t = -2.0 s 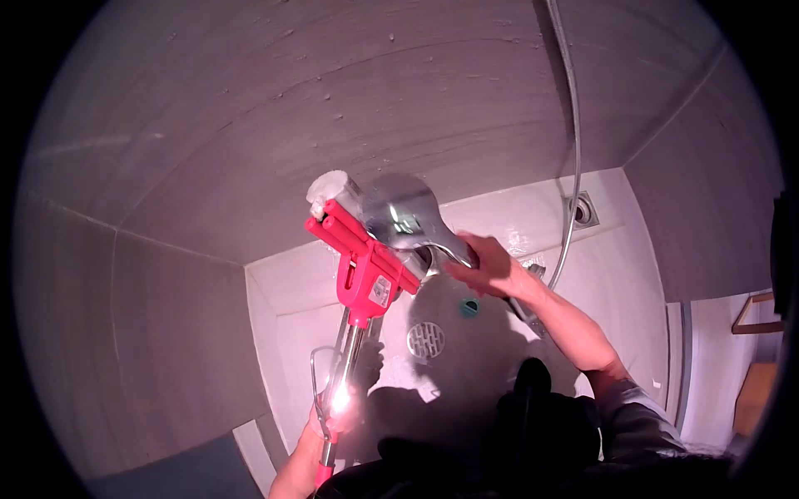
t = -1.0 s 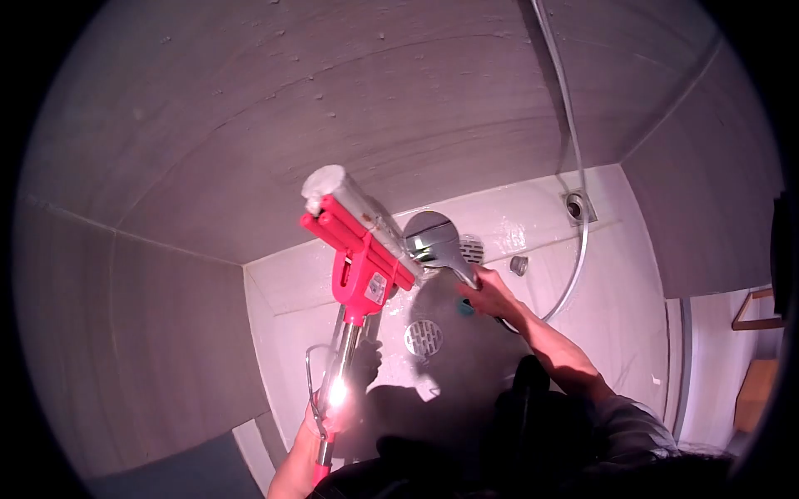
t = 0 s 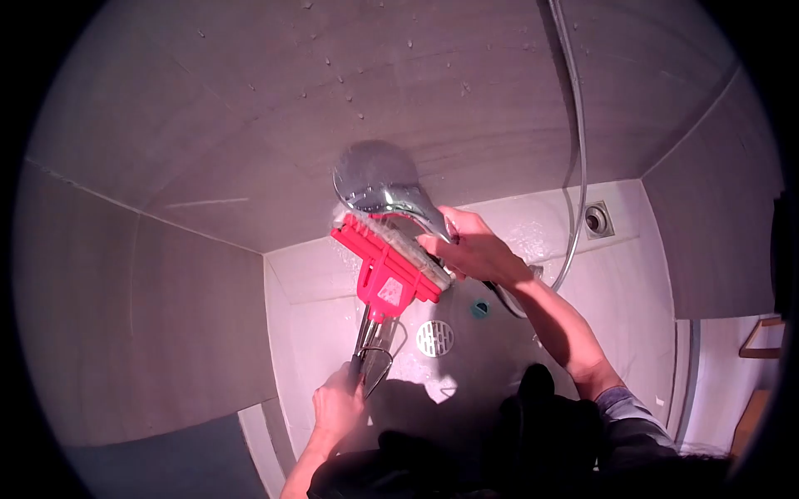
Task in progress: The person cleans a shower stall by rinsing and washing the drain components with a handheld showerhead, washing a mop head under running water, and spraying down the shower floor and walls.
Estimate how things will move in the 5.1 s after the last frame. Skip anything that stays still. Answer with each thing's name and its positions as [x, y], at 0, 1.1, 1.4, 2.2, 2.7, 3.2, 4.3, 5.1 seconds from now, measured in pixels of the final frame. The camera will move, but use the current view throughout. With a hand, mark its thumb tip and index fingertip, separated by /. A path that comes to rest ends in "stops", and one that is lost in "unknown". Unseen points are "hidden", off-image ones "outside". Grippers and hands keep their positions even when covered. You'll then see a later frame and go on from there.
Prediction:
red sponge mop: [387, 287] [363, 281] [340, 274] [341, 287] [335, 291] [342, 290] [341, 295] [333, 299]
chrome handheld showerhead with hose: [385, 187] [474, 236] [445, 320] [351, 364] [414, 284] [457, 265] [431, 274] [431, 274]
left hand: [362, 378]/[353, 369] [325, 374]/[321, 355] [316, 359]/[312, 353] [314, 378]/[299, 366] [312, 380]/[293, 373] [311, 369]/[296, 370] [300, 368]/[287, 366] [288, 334]/[277, 329]
right hand: [429, 240]/[437, 236] [489, 276]/[499, 274] [493, 325]/[492, 310] [391, 371]/[382, 364] [444, 303]/[449, 293] [508, 289]/[506, 272] [411, 287]/[412, 284] [501, 194]/[499, 196]

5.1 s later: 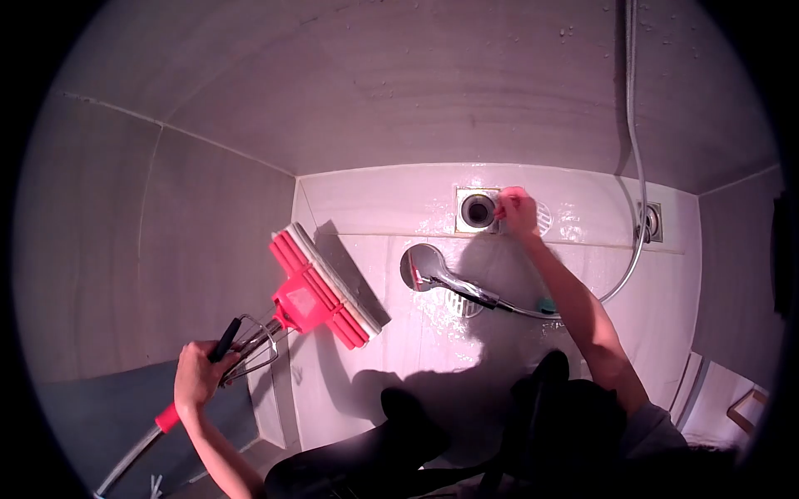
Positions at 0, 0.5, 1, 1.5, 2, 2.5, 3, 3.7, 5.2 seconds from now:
red sponge mop: [303, 303] [303, 303] [301, 305] [301, 305] [301, 305] [301, 305] [301, 304] [361, 273] [356, 269]
chrome handheld showerhead with hose: [428, 269] [428, 269] [428, 269] [447, 226] [452, 223] [459, 217] [454, 214] [464, 202] [471, 212]
left hand: [237, 356]/[233, 347] [237, 320]/[225, 303] [424, 303]/[414, 299] [486, 257]/[486, 261] [478, 250]/[491, 252] [465, 248]/[470, 252] [277, 319]/[278, 296] [332, 304]/[338, 289] [324, 302]/[340, 264]
right hand: [502, 192]/[501, 193] [476, 212]/[477, 210] [476, 216]/[475, 212] [474, 206]/[475, 210] [470, 198]/[474, 202] [480, 252]/[480, 255] [475, 256]/[484, 243] [488, 248]/[497, 238] [492, 258]/[503, 254]

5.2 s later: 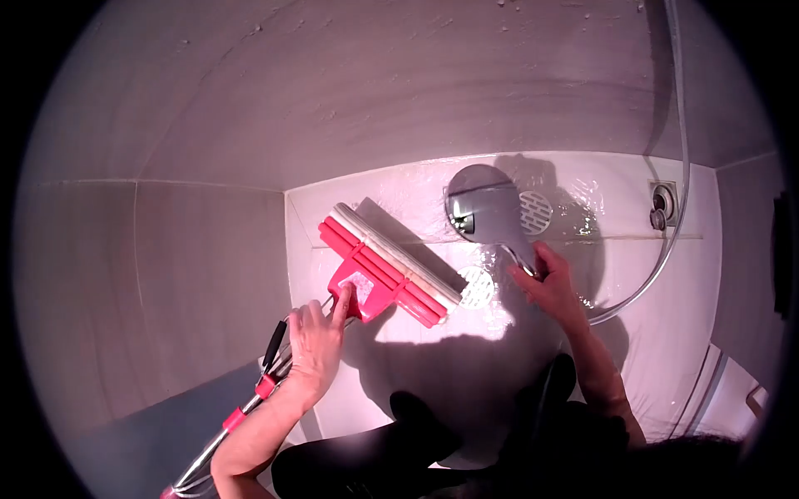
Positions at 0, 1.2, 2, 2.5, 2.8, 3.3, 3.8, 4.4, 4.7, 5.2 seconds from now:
red sponge mop: [362, 287] [353, 295] stops
chrome handheld showerhead with hose: [486, 208] [483, 250] [564, 280] [553, 244] [586, 249] [517, 245] [485, 254] [326, 240] [303, 220] [482, 225]
teal drain insert: [586, 300] [586, 300] [586, 300] [586, 300] [586, 300] [586, 300] [586, 300] [586, 300] [586, 300] [531, 236]
gray drain core cup: [658, 218] [658, 218] [658, 218] [672, 223] [624, 205] [503, 200] stops
left hand: [331, 325]/[344, 286] [340, 330]/[335, 294] [501, 331]/[502, 307] [564, 261]/[581, 271] [594, 271]/[606, 281] [525, 258]/[542, 270] [490, 262]/[517, 269] [327, 245]/[347, 238] [307, 226]/[325, 221] [477, 237]/[500, 247]
right hand: [513, 270]/[524, 263] [509, 300]/[516, 283] [588, 319]/[599, 305] [666, 234]/[675, 220] [627, 208]/[628, 199] [503, 205]/[497, 193] [527, 244]/[520, 230] [456, 272]/[444, 245] [471, 267]/[463, 250] [526, 239]/[524, 222]

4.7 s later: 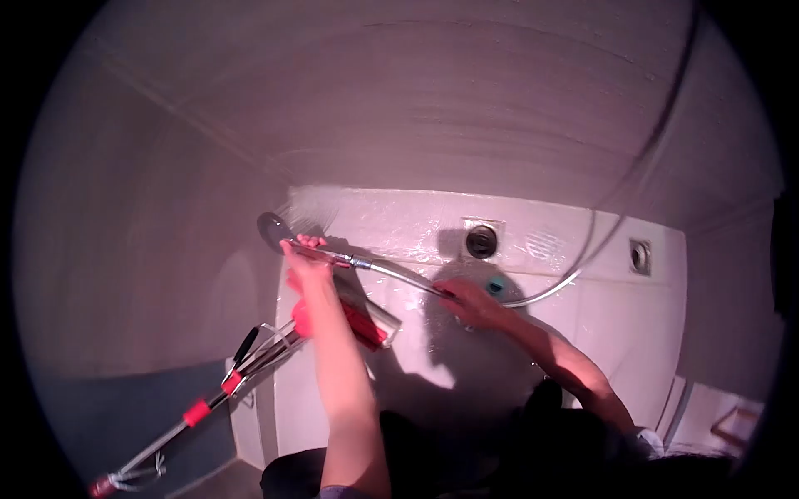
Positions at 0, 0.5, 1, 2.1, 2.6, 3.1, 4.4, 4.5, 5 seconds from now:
chrome handheld showerhead with hose: [278, 235] [457, 262] [502, 252] [437, 276] [448, 358] [529, 332] [648, 379] [647, 368] [655, 310]
round slotted metal drain cover: [467, 312] [467, 312] [467, 312] [467, 312] [467, 312] [467, 312] [432, 313] [430, 312] [424, 297]
teal drain insert: [496, 287] [501, 271] [629, 253] [608, 255] stops
left hand: [281, 242]/[301, 240] [452, 273]/[474, 284] [501, 278]/[516, 287] [447, 294]/[468, 286] [453, 339]/[416, 326] [451, 320]/[432, 298] [443, 315]/[424, 297] [443, 315]/[423, 297] [441, 310]/[430, 287]
right hand: [444, 302]/[438, 284] [498, 277]/[497, 261] [617, 247]/[626, 248] [485, 310]/[481, 295] [507, 370]/[512, 355] [559, 358]/[570, 348] [637, 383]/[619, 384] [638, 370]/[619, 374] [637, 332]/[620, 344]

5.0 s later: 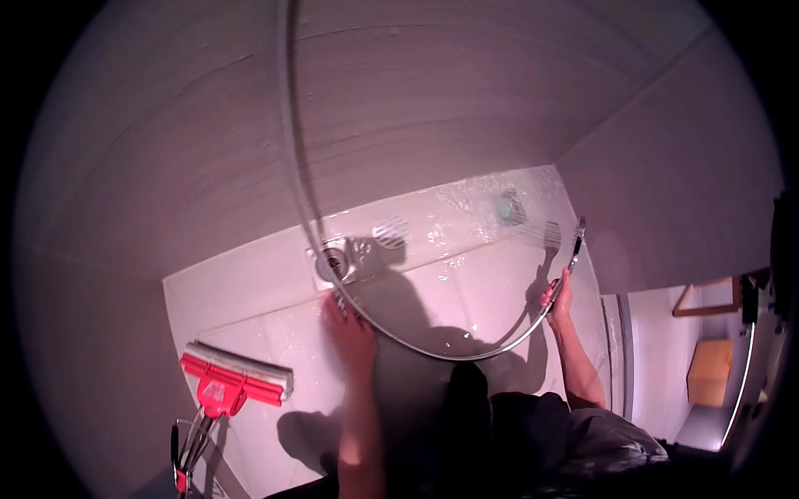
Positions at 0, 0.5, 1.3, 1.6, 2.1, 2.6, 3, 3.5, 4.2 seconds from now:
chrome handheld showerhead with hose: [578, 243] [468, 247] [150, 395] [149, 343] [303, 349] hidden hidden hidden hidden
left hand: [363, 316]/[344, 296] [328, 293]/[327, 281] [337, 374]/[311, 371] [336, 375]/[304, 369] unknown
right hand: [569, 269]/[556, 285] [509, 308]/[534, 298] [202, 400]/[196, 377] [197, 368]/[197, 342] [493, 422]/[504, 351] unknown

